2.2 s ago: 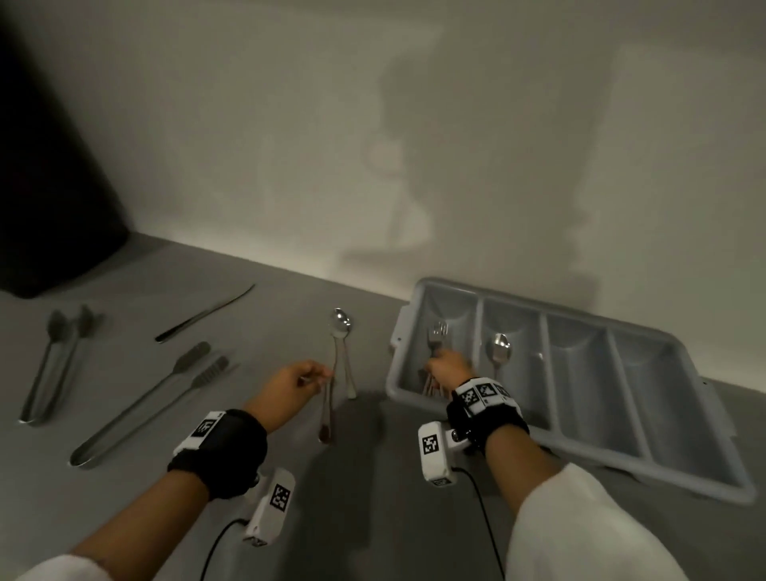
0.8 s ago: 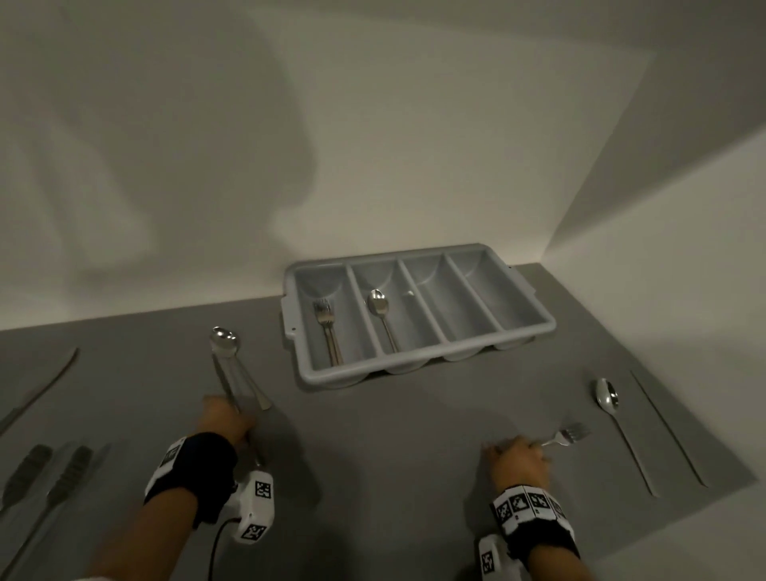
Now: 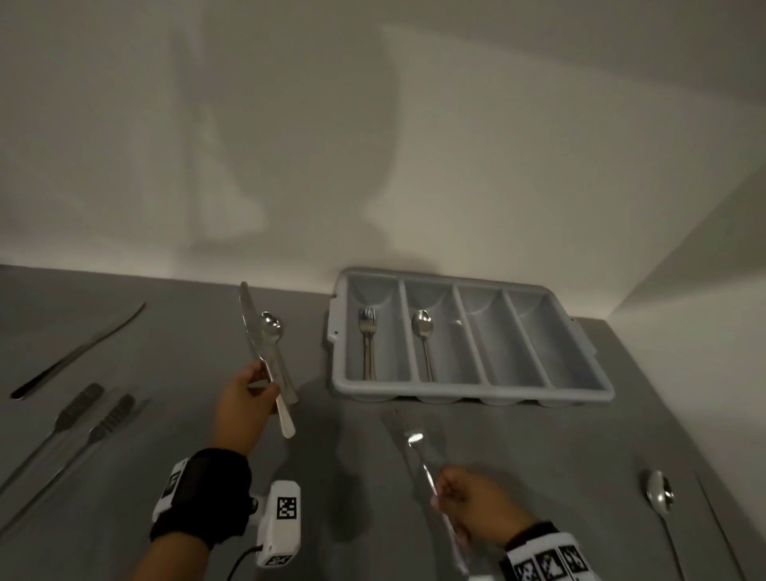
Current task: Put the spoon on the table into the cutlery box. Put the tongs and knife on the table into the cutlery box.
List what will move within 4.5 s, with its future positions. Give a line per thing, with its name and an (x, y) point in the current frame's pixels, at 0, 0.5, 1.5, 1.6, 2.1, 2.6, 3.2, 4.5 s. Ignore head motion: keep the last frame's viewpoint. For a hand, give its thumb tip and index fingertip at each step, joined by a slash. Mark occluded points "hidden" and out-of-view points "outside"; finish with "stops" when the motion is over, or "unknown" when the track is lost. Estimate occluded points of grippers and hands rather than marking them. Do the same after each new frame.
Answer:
silver fork: (434, 489) (373, 335) (366, 338) stops
silver table knife: (266, 359) (255, 374) (491, 330) (485, 331) (480, 340) stops
large silver spoon: (668, 525) (668, 525) (668, 525) (668, 525) (656, 517) (600, 391) (428, 347) hidden
small silver spoon: (280, 356) (280, 356) (280, 356) (280, 356) (280, 356) (280, 356) (280, 356) (263, 367)
left hand: (274, 383)/(278, 367) (261, 391)/(260, 370) (501, 341)/(504, 342) (497, 340)/(501, 346) (494, 375)/(483, 368) (454, 357)/(475, 354) (249, 445)/(272, 435) (40, 505)/(7, 495)
right hand: (437, 505)/(446, 504) (373, 341)/(367, 351) (608, 468)/(603, 463) (631, 491)/(626, 481) (667, 528)/(652, 521) (601, 410)/(601, 405) (431, 361)/(431, 360) (271, 385)/(272, 378)

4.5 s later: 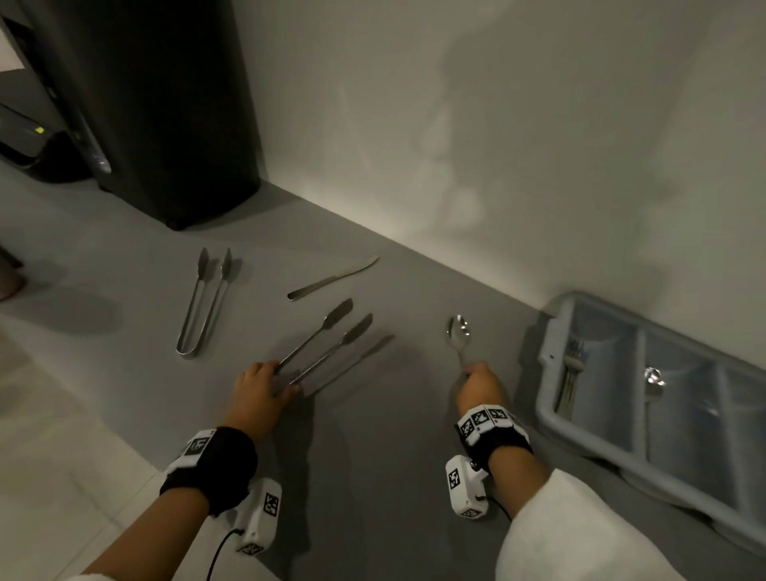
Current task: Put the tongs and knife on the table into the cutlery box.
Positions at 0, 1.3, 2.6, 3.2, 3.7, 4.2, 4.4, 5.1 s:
small silver spoon: (462, 356) (659, 415) hidden hidden hidden hidden hidden hidden
long metal tongs: (314, 350) (584, 367) outside outside stops
left hand: (297, 386)/(280, 366) (562, 399)/(549, 378) outside (718, 550)/outside (481, 547)/(523, 564) unknown
right hand: (470, 379)/(470, 371) (670, 437)/(658, 439) outside outside (749, 486)/(747, 472) unknown

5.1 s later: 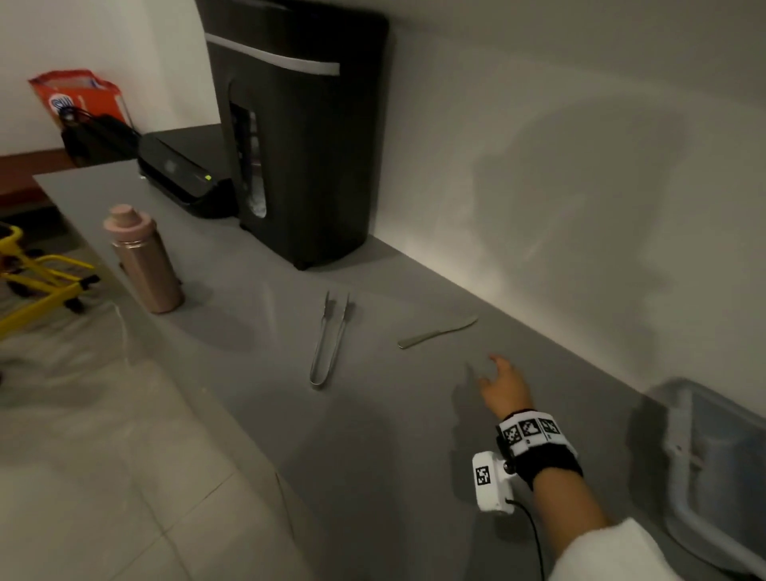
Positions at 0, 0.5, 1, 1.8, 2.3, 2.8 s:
silver table knife: (437, 333) (433, 333) (430, 364) outside outside outside
short metal tongs: (330, 340) (330, 340) (329, 333) (546, 370) (764, 496) outside

